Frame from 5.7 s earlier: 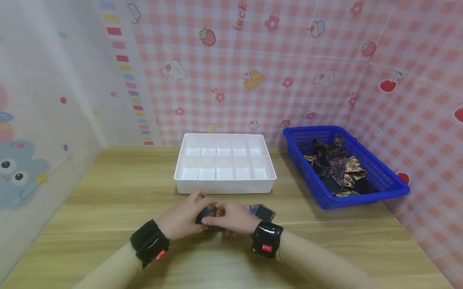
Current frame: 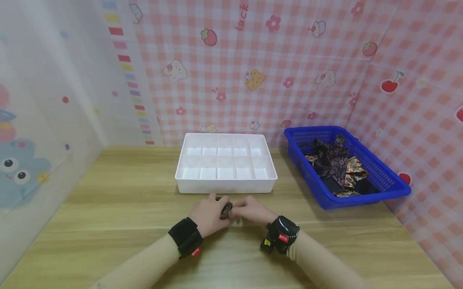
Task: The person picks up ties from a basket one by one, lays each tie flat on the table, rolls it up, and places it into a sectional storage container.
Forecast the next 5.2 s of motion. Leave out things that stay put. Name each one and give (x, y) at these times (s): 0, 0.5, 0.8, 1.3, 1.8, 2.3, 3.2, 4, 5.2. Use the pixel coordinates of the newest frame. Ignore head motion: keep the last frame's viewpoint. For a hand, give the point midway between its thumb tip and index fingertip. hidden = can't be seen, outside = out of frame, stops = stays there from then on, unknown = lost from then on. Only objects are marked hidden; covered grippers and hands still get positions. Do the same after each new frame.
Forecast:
blue and brown patterned tie: (226, 210) (196, 159) (193, 160) (191, 162) (193, 165) (196, 166) (189, 167) (193, 169) (189, 169)
left hand: (228, 209) (203, 159) (197, 155) (193, 157) (197, 156) (203, 159) (197, 153) (195, 163) (202, 154)
right hand: (230, 212) (242, 179) stops

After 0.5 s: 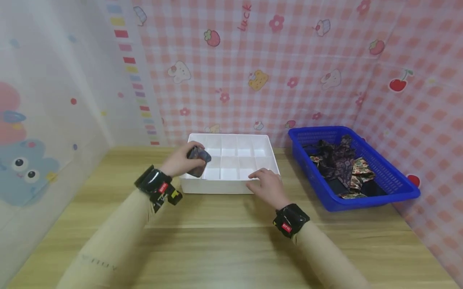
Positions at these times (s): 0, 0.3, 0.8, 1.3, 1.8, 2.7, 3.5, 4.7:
blue and brown patterned tie: (199, 160) (196, 160) (194, 162) (196, 165) (200, 166) (193, 167) (197, 169) (193, 169)
left hand: (206, 159) (200, 155) (196, 158) (201, 157) (206, 159) (201, 153) (199, 164) (205, 154)

